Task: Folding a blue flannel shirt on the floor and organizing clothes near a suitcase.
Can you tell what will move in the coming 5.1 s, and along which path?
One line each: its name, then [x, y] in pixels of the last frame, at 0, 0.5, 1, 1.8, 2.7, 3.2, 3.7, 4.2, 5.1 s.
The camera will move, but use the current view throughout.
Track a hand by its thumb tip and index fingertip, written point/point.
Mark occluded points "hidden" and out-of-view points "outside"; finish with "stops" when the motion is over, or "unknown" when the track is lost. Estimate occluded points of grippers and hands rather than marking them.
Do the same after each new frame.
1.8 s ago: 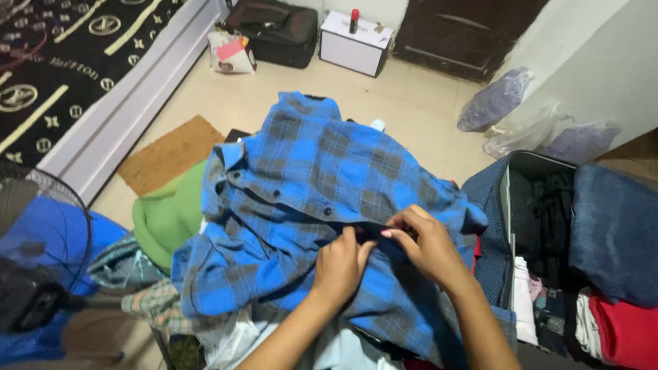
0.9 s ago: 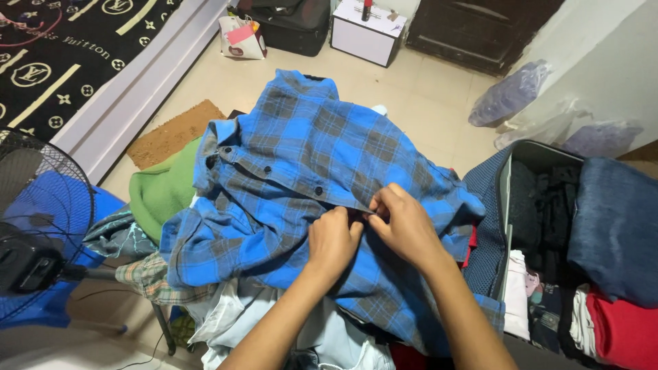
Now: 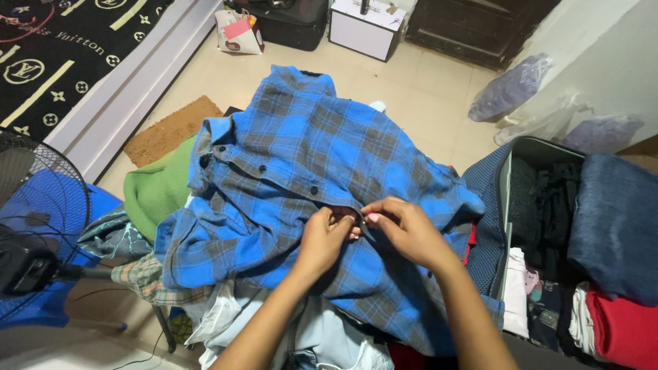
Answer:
left hand: [350, 217]/[353, 216] [348, 219]/[351, 217] [352, 215]/[354, 220] [345, 217]/[347, 212] [351, 219]/[340, 210] [398, 261]/[397, 271] [387, 255]/[370, 257] [394, 250]/[386, 245] [396, 255]/[391, 249]
right hand: [372, 218]/[365, 214] [358, 223]/[366, 220] [362, 222]/[366, 218] [354, 231]/[361, 221] [380, 239]/[391, 225] [416, 239]/[420, 231] [404, 251]/[412, 243] [407, 240]/[407, 238] [411, 255]/[410, 249]

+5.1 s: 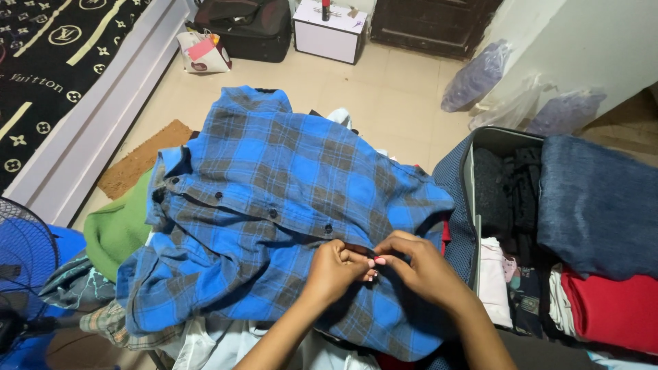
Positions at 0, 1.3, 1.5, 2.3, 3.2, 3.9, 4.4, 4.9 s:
left hand: [370, 261]/[365, 255] [364, 259]/[347, 260] [370, 264]/[357, 259] [369, 243]/[359, 247] [374, 250]/[361, 272] [383, 265]/[380, 258] [387, 264]/[377, 256] [390, 268]/[378, 267]
right hand: [381, 261]/[380, 255] [374, 255]/[374, 254] [373, 249]/[374, 247] [404, 245]/[409, 227] [457, 240]/[465, 217] [427, 251]/[432, 237] [416, 247]/[414, 241] [402, 254]/[407, 248]

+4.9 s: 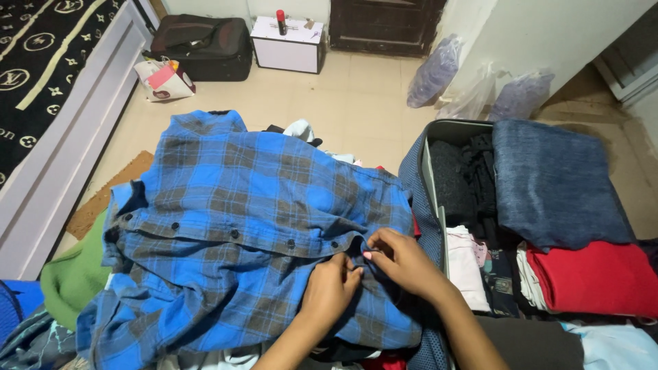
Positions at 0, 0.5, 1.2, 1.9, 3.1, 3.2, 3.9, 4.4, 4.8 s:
left hand: [360, 270]/[348, 271] [363, 273]/[359, 274] [355, 271]/[358, 274] [357, 268]/[357, 276] [356, 270]/[360, 266] [356, 272]/[360, 267] [356, 273]/[363, 264] [360, 269]/[365, 270] [249, 232]/[258, 233]
right hand: [367, 256]/[372, 249] [373, 270]/[374, 261] [378, 276]/[365, 267] [365, 274]/[371, 269] unknown

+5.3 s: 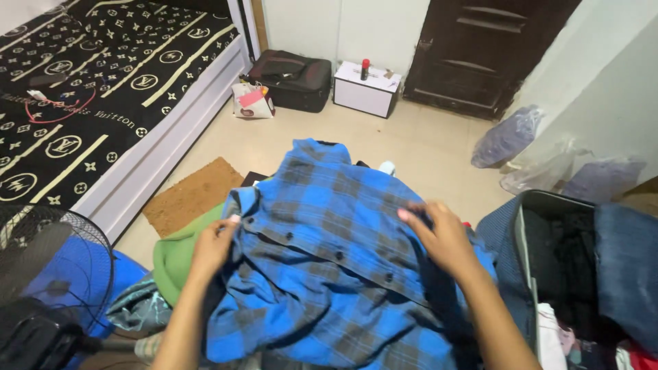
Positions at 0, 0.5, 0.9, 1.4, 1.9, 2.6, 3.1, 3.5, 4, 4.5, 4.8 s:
blue plaid flannel shirt: [334, 257] [336, 248] [324, 227] [325, 225] [328, 228] [331, 227] [332, 233] [334, 238] [341, 246] [351, 247] [331, 259]
left hand: [235, 222]/[231, 226] [266, 163]/[263, 162] [291, 165]/[298, 156] [294, 168]/[293, 165] [285, 168]/[279, 155] [263, 173]/[256, 174] [256, 171]/[252, 177] [252, 183]/[245, 189] [236, 192]/[225, 197] [231, 186]/[215, 188] [227, 184]/[212, 192]
right hand: [404, 217]/[412, 208] [341, 152]/[355, 164] [352, 103]/[348, 108] [348, 87]/[351, 81] [338, 147]/[335, 144] [325, 91]/[325, 89] [353, 136]/[367, 145] [418, 208]/[422, 211] [476, 227]/[487, 223] [506, 198]/[509, 191] [515, 207]/[520, 202]

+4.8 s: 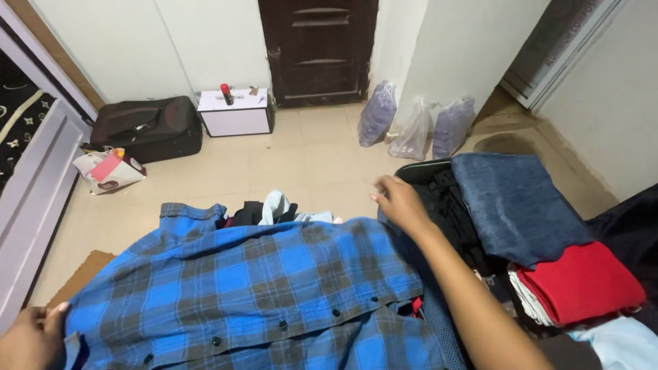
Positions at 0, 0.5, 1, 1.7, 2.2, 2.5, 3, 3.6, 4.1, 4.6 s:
blue plaid flannel shirt: [245, 313] [239, 316] [235, 322] [234, 322] [229, 326] [238, 320] [239, 319] [232, 325] [227, 329] [234, 322]
left hand: [67, 301]/[49, 321] [70, 298]/[55, 316] [70, 301]/[50, 315] [79, 290]/[60, 294] [375, 336]/[367, 329] [370, 334]/[362, 319] [368, 328]/[362, 309] [368, 329]/[369, 308] outside [337, 309]/[339, 310]
right hand: [376, 196]/[378, 189] [401, 325]/[402, 312] [399, 296]/[392, 296] [405, 300]/[407, 289] [393, 332]/[403, 327] [403, 348]/[408, 341] [391, 343]/[395, 339] [414, 301]/[407, 298] outside/[404, 344] [424, 319]/[421, 316]

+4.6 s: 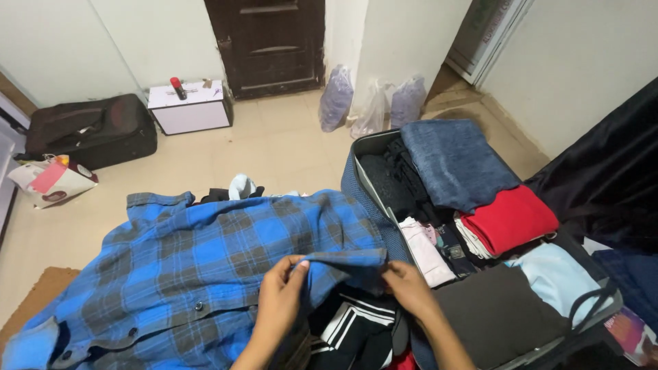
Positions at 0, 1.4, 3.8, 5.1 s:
blue plaid flannel shirt: [211, 293] [203, 293] [261, 277] [234, 264]
left hand: [305, 265]/[308, 267] [317, 270]/[326, 265] [317, 193]/[312, 184] [332, 246]/[334, 240]
right hand: [386, 269]/[385, 268] [361, 252]/[356, 262] [401, 327]/[408, 311] [362, 248]/[355, 225]

